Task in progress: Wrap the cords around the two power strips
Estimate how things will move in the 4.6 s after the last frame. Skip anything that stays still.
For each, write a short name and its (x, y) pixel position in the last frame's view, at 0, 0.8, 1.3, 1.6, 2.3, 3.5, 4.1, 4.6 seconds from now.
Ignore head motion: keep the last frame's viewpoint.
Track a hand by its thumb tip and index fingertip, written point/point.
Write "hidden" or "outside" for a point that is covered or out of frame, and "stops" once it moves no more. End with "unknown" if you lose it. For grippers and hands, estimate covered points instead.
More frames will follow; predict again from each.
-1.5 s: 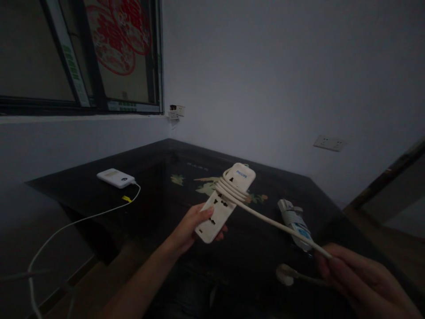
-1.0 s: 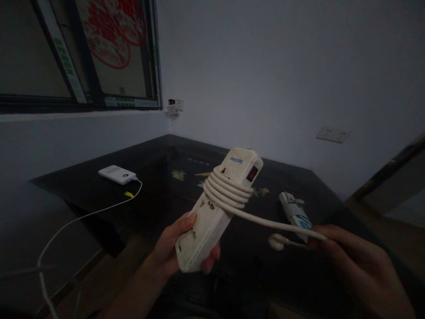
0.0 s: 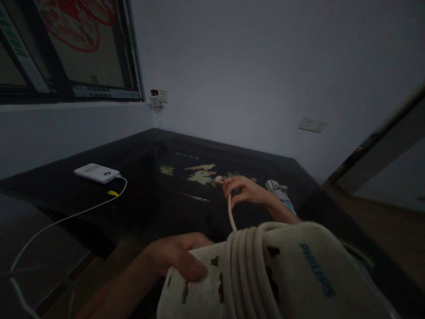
white Philips power strip with cord: (249, 275) (230, 214) (218, 195) (214, 192) (213, 192) (253, 281) (233, 256) (234, 253)
right hand: (223, 203)/(228, 201) (225, 179)/(240, 174) (244, 183)/(248, 185) (249, 207)/(243, 206) (242, 213)/(245, 222) (229, 242)/(220, 245) (224, 248)/(220, 223) (229, 235)/(218, 222)

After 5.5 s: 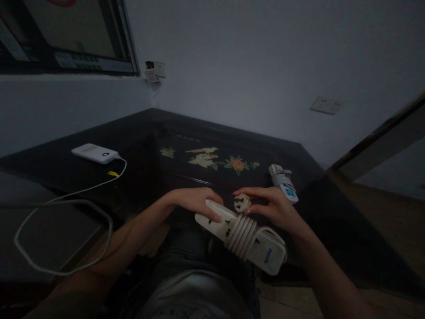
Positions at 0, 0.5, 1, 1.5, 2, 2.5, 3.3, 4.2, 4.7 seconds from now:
white Philips power strip with cord: (238, 234) (218, 218) (219, 209) (228, 205) (233, 203) (235, 203) (240, 207) (238, 218) (271, 267)
left hand: (220, 223)/(219, 218) (220, 198)/(223, 182) (235, 184)/(236, 173) (233, 176)/(235, 170) (227, 226)/(222, 196) (237, 233)/(224, 196) (241, 232)/(226, 194) (234, 255)/(237, 211) (244, 315)/(268, 262)
right hand: (240, 210)/(233, 195) (226, 221)/(218, 208) (235, 201)/(232, 187) (247, 198)/(249, 189) (255, 202)/(257, 193) (251, 204)/(260, 197) (255, 210)/(264, 202) (254, 199)/(257, 194) (226, 180)/(225, 178)

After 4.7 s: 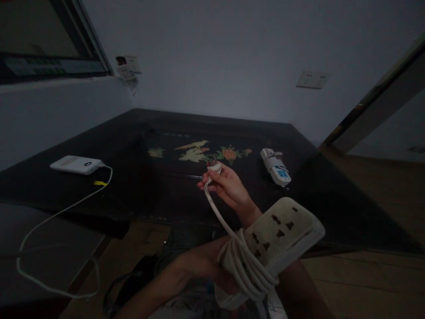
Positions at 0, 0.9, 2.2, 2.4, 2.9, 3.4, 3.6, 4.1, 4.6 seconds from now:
white Philips power strip with cord: (260, 251) (225, 207) (226, 210) (223, 207) (222, 205) (236, 222) (237, 229) (222, 205) (216, 195)
left hand: (236, 302)/(260, 245) (219, 246)/(227, 209) (224, 237)/(217, 198) (222, 234)/(214, 195) (220, 232)/(212, 193) (229, 257)/(219, 195) (228, 259)/(227, 206) (213, 233)/(215, 192) (207, 217)/(208, 180)
right hand: (208, 172)/(209, 169) (229, 177)/(233, 175) (244, 226)/(243, 211) (239, 222)/(233, 208) (248, 210)/(253, 197) (246, 202)/(246, 196) (266, 183)/(262, 182) (290, 163)/(285, 163) (356, 131)/(323, 132)

